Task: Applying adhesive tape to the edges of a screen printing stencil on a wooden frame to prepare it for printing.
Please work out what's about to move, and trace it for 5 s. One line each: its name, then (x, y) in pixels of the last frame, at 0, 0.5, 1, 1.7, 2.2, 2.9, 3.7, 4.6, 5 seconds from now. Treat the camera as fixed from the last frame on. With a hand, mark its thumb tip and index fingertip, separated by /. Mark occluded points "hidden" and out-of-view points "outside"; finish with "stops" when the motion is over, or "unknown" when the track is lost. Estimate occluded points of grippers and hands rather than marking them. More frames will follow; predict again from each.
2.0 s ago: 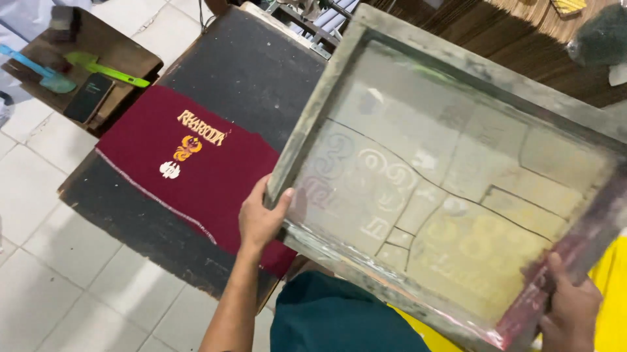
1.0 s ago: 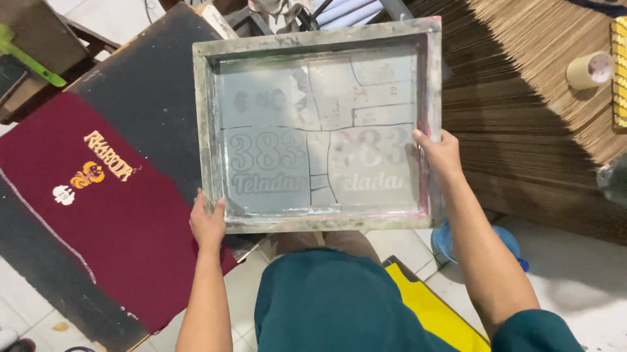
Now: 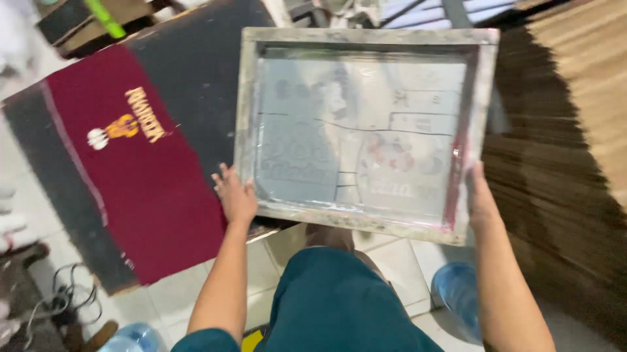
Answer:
wooden screen printing frame: (361, 134) (388, 126) (386, 127) (385, 124) (391, 122) (391, 126) (386, 127) (347, 105) (344, 105)
left hand: (248, 183)/(234, 166) (248, 183)/(234, 170) (248, 183)/(233, 170) (161, 157)/(131, 147) (143, 151)/(115, 135) (142, 144)/(117, 130) (258, 163)/(232, 137) (259, 157)/(240, 145) (261, 155)/(234, 141)
right hand: (475, 155)/(460, 160) (455, 219)/(445, 215) (424, 243)/(419, 234) (421, 266)/(415, 274) (424, 212)/(407, 202) (419, 208)/(412, 210) (424, 206)/(417, 208) (437, 176)/(425, 178) (453, 189)/(430, 189)

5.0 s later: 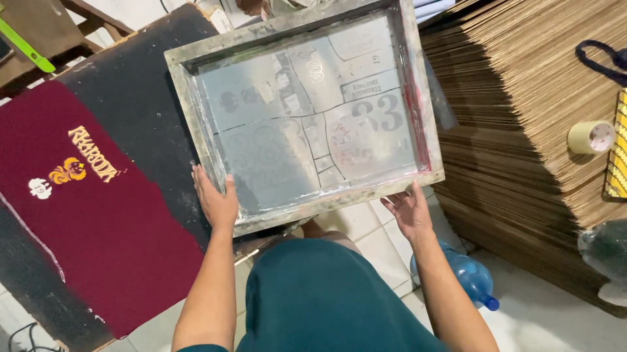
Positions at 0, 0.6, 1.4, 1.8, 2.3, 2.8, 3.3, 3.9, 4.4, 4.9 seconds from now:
roll of clear tape: (591, 138) (591, 138) (591, 138) (591, 138) (591, 138) (584, 140) (485, 152) (365, 215) (370, 199) (389, 162)
left hand: (230, 177)/(199, 167) (231, 195)/(204, 175) (121, 137)/(101, 122) (203, 168)/(174, 142) (216, 183)/(193, 165) (328, 191)/(310, 177) (411, 189)/(402, 169) (345, 202)/(347, 196) (357, 198)/(352, 185) (369, 166)/(364, 166)
right hand: (417, 182)/(397, 185) (396, 212)/(379, 216) unknown

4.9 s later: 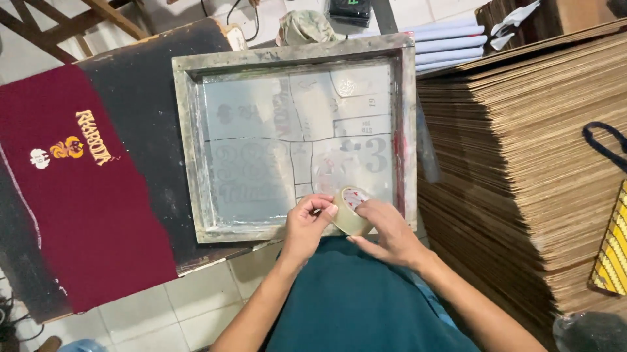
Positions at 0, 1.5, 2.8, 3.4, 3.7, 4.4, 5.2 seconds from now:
roll of clear tape: (352, 210) (321, 232) (405, 142) (396, 190) (353, 291) (368, 329) (496, 263)
strip of clear tape: hidden hidden (349, 145) (362, 205) hidden hidden (503, 250)
left hand: (336, 208)/(333, 206) (308, 220)/(306, 220) (306, 143)/(302, 148) (362, 223)/(357, 223) (353, 283)/(338, 303) (354, 316)/(325, 340) (494, 243)/(489, 245)
right hand: (350, 238)/(356, 214) (331, 254)/(334, 227) (400, 145)/(401, 130) (411, 204)/(408, 186) (418, 260)/(402, 255) (381, 261)/(394, 223) (477, 258)/(467, 217)

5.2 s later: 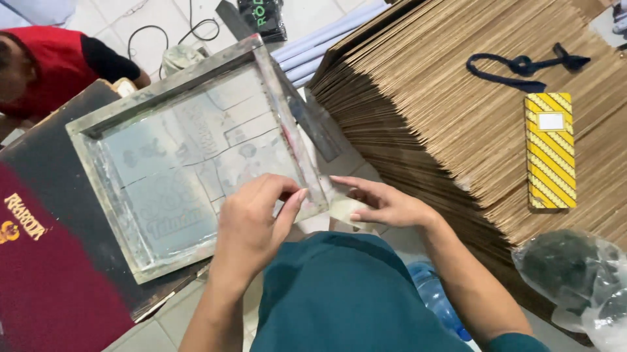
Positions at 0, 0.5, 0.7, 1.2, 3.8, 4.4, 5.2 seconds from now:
roll of clear tape: (348, 211) (427, 199) (435, 186) (490, 139) hidden hidden hidden
strip of clear tape: (312, 196) (391, 172) (400, 176) (355, 204) hidden outside outside
left hand: (301, 192)/(297, 195) (393, 166)/(389, 162) (406, 179)/(396, 163) (356, 207)/(351, 195) (177, 325)/(174, 318) outside outside
right hand: (350, 213)/(331, 178) (432, 207)/(426, 163) (447, 199)/(443, 157) (479, 152)/(487, 126) outside outside outside

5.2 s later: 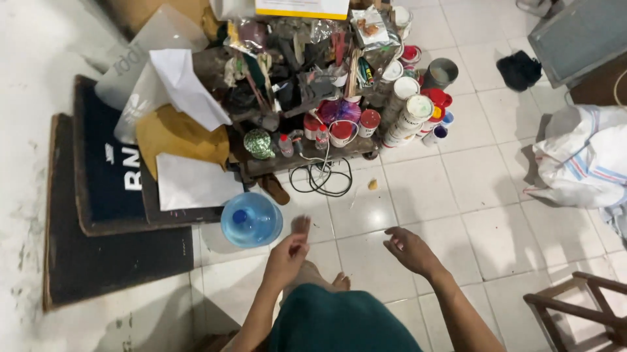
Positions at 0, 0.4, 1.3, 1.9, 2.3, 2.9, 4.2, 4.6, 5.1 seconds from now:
strip of clear tape: (305, 244) (315, 152) (278, 98) (262, 88) hidden hidden hidden hidden hidden
clear plastic sheet: (323, 29) (323, 29) (304, 32) (301, 16) (294, 31) outside (490, 339) outside outside
left hand: (308, 244)/(304, 235) (318, 153)/(318, 149) (278, 96)/(281, 99) (261, 87)/(264, 91) outside outside (614, 336)/(613, 335) outside outside
right hand: (386, 243)/(386, 233) (402, 280)/(396, 276) (301, 14)/(305, 13) outside outside outside outside outside outside

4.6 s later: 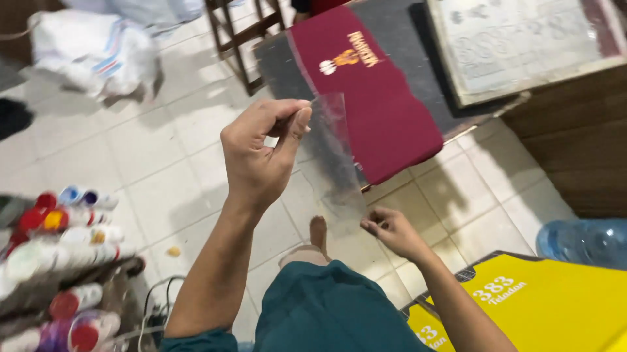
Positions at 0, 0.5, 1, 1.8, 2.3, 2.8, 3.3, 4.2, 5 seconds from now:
clear plastic sheet: (338, 161) (461, 95) (551, 78) (555, 26) (553, 20) (546, 22) (551, 20) (540, 36) (536, 45)
left hand: (307, 110)/(308, 108) (458, 16)/(454, 11) (517, 37)/(507, 30) (493, 39)/(489, 42) (493, 19)/(490, 26) (491, 20)/(488, 28) (494, 20)/(487, 29) (579, 34)/(557, 9) (504, 44)/(481, 34)
right hand: (364, 223)/(365, 226) (490, 185)/(491, 183) (618, 117)/(617, 104) (614, 3)/outside outside outside outside outside outside

